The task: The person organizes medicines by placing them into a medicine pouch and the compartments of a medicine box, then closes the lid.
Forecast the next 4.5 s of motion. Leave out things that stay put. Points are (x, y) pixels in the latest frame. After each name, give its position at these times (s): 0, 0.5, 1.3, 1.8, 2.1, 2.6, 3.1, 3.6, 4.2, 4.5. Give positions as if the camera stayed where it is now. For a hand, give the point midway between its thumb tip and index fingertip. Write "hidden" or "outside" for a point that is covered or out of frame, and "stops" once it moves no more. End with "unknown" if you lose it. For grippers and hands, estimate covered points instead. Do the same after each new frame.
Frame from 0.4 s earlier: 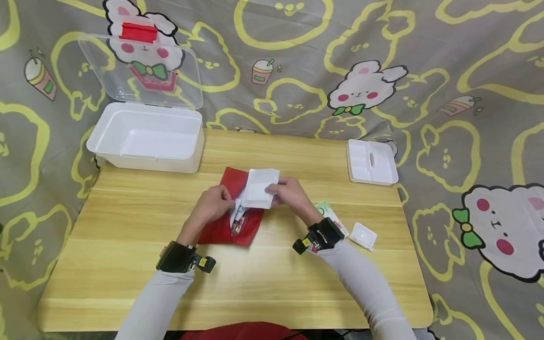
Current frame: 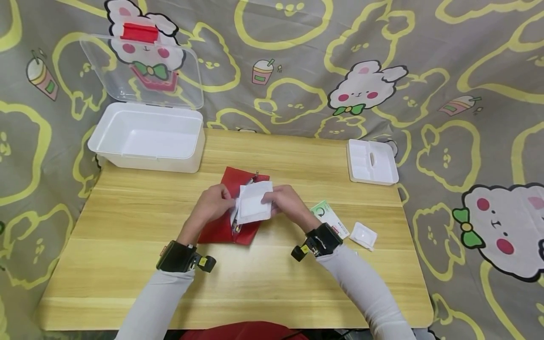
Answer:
white and blue gauze packet: (254, 202) (251, 205) (245, 199) (245, 192) (244, 193) (245, 193) (246, 193) (248, 195) (253, 194) (254, 194)
left hand: (230, 203) (230, 202) (230, 203) (234, 202) (232, 202) (233, 202) (234, 202) (238, 205) (246, 206) (247, 203)
right hand: (261, 202) (256, 205) (245, 198) (238, 201) (239, 199) (238, 195) (240, 194) (248, 190) (254, 190) (254, 191)

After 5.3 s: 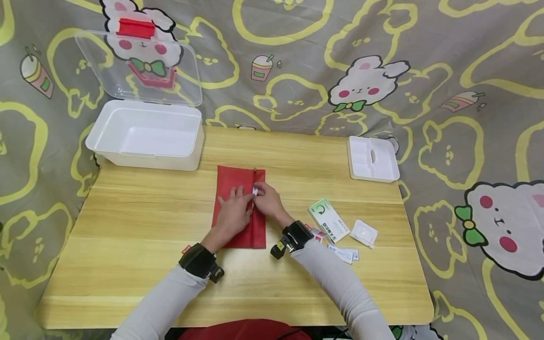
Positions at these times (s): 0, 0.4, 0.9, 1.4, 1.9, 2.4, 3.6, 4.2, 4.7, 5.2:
right hand: (253, 190) (256, 194) (255, 202) (255, 202) (263, 203) (253, 203) (259, 163) (253, 168) (253, 168) (256, 164)

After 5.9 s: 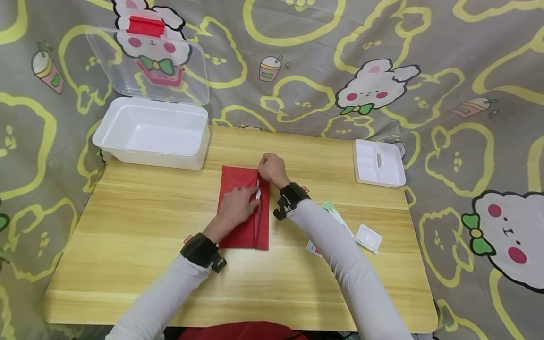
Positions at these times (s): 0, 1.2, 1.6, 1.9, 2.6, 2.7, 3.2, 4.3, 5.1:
left hand: (258, 198) (248, 168) (248, 166) (245, 164) (243, 163) (243, 163) (241, 163) (237, 163) (219, 171)
right hand: (262, 167) (258, 166) (258, 167) (256, 170) (257, 188) (257, 191) (261, 215) (266, 240) (284, 224)

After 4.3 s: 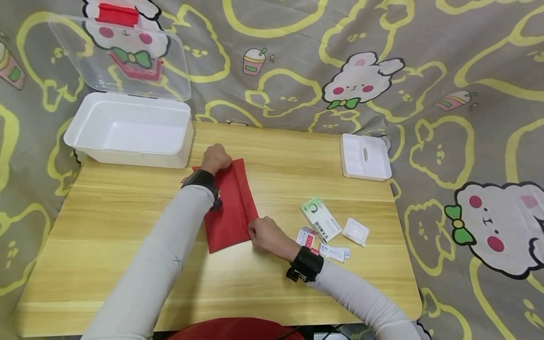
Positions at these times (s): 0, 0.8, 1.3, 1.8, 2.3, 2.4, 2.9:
red zippered pouch: (229, 205) (230, 207) (242, 205) stops
left hand: (223, 161) (203, 169) (203, 185) (198, 197) (202, 209) stops
right hand: (254, 239) (273, 222) (288, 199) (286, 198) (283, 215) (281, 216) (277, 215)

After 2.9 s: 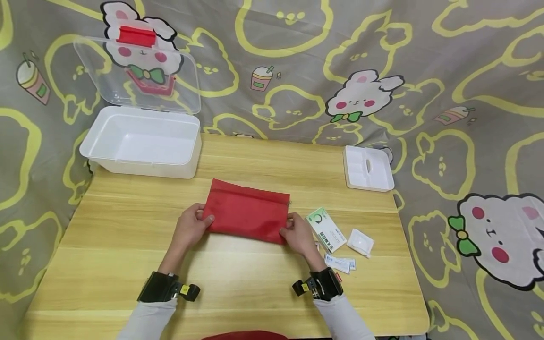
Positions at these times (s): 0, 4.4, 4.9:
red zippered pouch: (246, 212) (145, 151) (147, 152)
left hand: (208, 214) (103, 144) unknown

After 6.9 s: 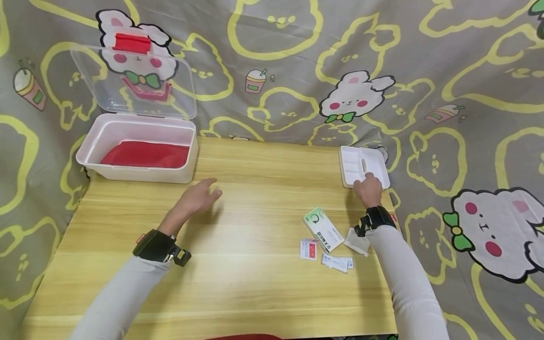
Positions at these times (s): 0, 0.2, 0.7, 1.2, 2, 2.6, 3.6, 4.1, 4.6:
white compartment tray: (364, 167) (364, 168) (365, 167) (352, 167) (298, 175) (269, 191) (258, 202) (257, 206) (255, 206)
left hand: (216, 185) (219, 187) (218, 190) (218, 190) (225, 188) (235, 186) (227, 185) (230, 183) (229, 180)
right hand: (366, 179) (366, 180) (364, 185) (353, 186) (307, 197) (283, 205) (265, 222) (260, 227) (269, 213)

